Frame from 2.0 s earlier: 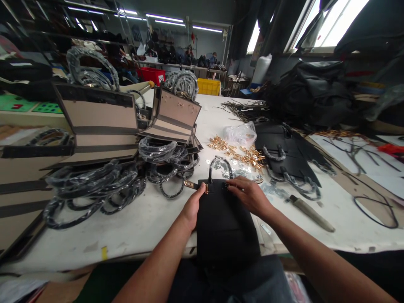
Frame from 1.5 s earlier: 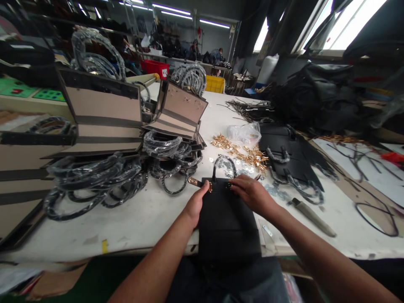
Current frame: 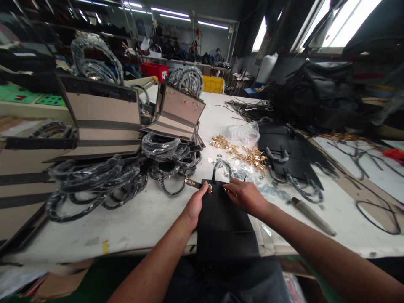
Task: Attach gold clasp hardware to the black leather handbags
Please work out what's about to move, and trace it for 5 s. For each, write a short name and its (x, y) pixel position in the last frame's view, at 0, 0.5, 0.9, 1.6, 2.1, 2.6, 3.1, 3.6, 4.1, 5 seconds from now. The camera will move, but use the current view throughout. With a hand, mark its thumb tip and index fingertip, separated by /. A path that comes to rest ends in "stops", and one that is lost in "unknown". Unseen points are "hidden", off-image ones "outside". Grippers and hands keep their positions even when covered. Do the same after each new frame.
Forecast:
black leather handbag: (225, 220) (227, 222) (228, 222) (227, 221) (227, 224) (226, 224) (226, 222) (226, 222) (225, 223) (222, 234)
right hand: (228, 191)/(223, 189) (231, 193)/(225, 190) (229, 193)/(224, 192) (226, 192)/(226, 194) (225, 192)/(225, 195) (225, 193)/(225, 196) (226, 193)/(223, 194) (226, 193)/(222, 192) (226, 193)/(224, 196) (226, 203)/(217, 194)

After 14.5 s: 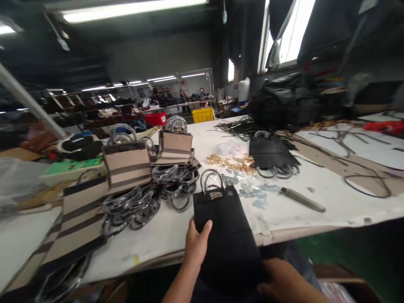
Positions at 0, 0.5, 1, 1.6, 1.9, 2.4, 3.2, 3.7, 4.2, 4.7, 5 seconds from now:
black leather handbag: (226, 236) (230, 226) (227, 215) (222, 224) (220, 228) (220, 233) (218, 236) (217, 235) stops
small gold clasp piece: hidden hidden hidden (242, 178) (210, 203) (208, 207) (200, 209) (199, 211) stops
left hand: (208, 220)/(201, 212) (210, 203)/(206, 192) (212, 200)/(208, 197) (200, 199)/(196, 197) (197, 200)/(193, 199) (191, 206)/(193, 204) (189, 208)/(191, 206) (189, 209)/(192, 206) (188, 210)/(193, 208) (189, 212)/(193, 208) (192, 209)/(194, 211)
right hand: (264, 284)/(257, 275) (241, 206)/(243, 210) (251, 173)/(251, 171) (241, 179)/(241, 179) (212, 204)/(213, 203) (208, 209)/(209, 207) (202, 212)/(198, 206) (201, 215)/(197, 210) (200, 214)/(198, 212) stops

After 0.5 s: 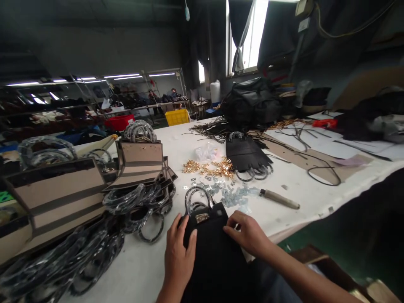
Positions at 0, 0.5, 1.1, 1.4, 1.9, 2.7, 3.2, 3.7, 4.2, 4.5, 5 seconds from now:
black leather handbag: (218, 257) (213, 241) (208, 257) (206, 266) (206, 271) (205, 276) (203, 275) (201, 278) (200, 278) (201, 275) (202, 275)
small gold clasp piece: hidden hidden (225, 191) (190, 234) (189, 237) (179, 242) (177, 245) stops
left hand: (191, 231)/(185, 216) (194, 224)/(188, 221) (177, 229)/(173, 225) (173, 232)/(170, 228) (167, 240)/(170, 234) (164, 244)/(168, 238) (164, 246)/(169, 238) (163, 247)/(170, 239) (164, 250)/(170, 240) (168, 244)/(172, 245) (168, 248)/(175, 249)
right hand: (227, 227)/(230, 231) (233, 180)/(232, 178) (224, 193)/(224, 192) (193, 236)/(194, 232) (190, 240)/(190, 236) (182, 245)/(176, 238) (181, 250)/(176, 244) (179, 249)/(176, 246) (177, 247)/(174, 244) (177, 247)/(177, 245) (178, 252)/(176, 254)

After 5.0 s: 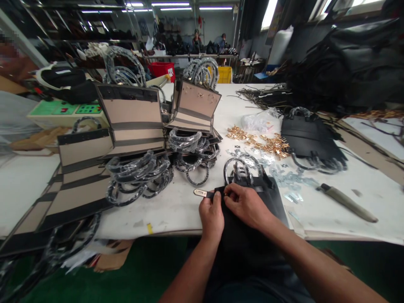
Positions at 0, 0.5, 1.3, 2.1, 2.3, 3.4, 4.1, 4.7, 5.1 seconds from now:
black leather handbag: (251, 226) (250, 226) (253, 230) (252, 231) (252, 232) (250, 224) (253, 210) (259, 205) (278, 220)
small gold clasp piece: (225, 194) (224, 195) (228, 198) (223, 197) (224, 197) (224, 195) (221, 195) (227, 194) (243, 196)
small gold clasp piece: hidden hidden hidden hidden hidden hidden hidden (282, 138) (299, 156)
left hand: (218, 192)/(221, 195) (219, 194)/(222, 195) (218, 193)/(220, 196) (217, 195)/(222, 196) (217, 195)/(222, 197) (218, 194)/(220, 195) (218, 189)/(215, 190) (231, 191)/(220, 187) (243, 196)/(239, 178)
right hand: (228, 199)/(225, 199) (227, 198)/(224, 195) (228, 202)/(227, 197) (225, 201)/(223, 200) (225, 200)/(225, 197) (225, 197)/(227, 203) (277, 148)/(274, 145) (282, 141)/(278, 141) (301, 159)/(294, 158)

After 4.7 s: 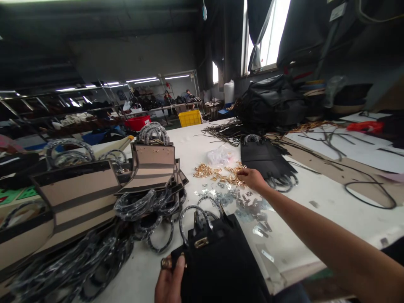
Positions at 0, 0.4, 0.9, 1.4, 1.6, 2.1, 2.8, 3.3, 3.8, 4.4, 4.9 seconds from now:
black leather handbag: (224, 268) (228, 299) (226, 297) (224, 299) outside (224, 299) outside outside outside outside outside
small gold clasp piece: (186, 265) (186, 274) (187, 278) (188, 281) (188, 283) hidden hidden hidden hidden hidden hidden
small gold clasp piece: (239, 173) (248, 194) (231, 250) (227, 251) (225, 258) (225, 230) (228, 236) (229, 236) (227, 239) (228, 242) hidden
left hand: (185, 263)/(181, 255) (189, 272)/(180, 250) (217, 232)/(219, 223) (215, 246)/(216, 245) (232, 243)/(227, 226) (212, 228)/(211, 224) (218, 240)/(215, 229) (219, 243)/(219, 235) (221, 245)/(219, 242) (220, 245)/(216, 247) (220, 245)/(220, 254)
right hand: (239, 176)/(237, 175) (248, 199)/(247, 195) (234, 253)/(232, 246) (234, 258)/(230, 256) (230, 264)/(222, 263) (227, 234)/(225, 232) (233, 239)/(227, 235) (234, 241)/(227, 234) (233, 245)/(228, 237) (234, 249)/(227, 244) (232, 243)/(227, 222)

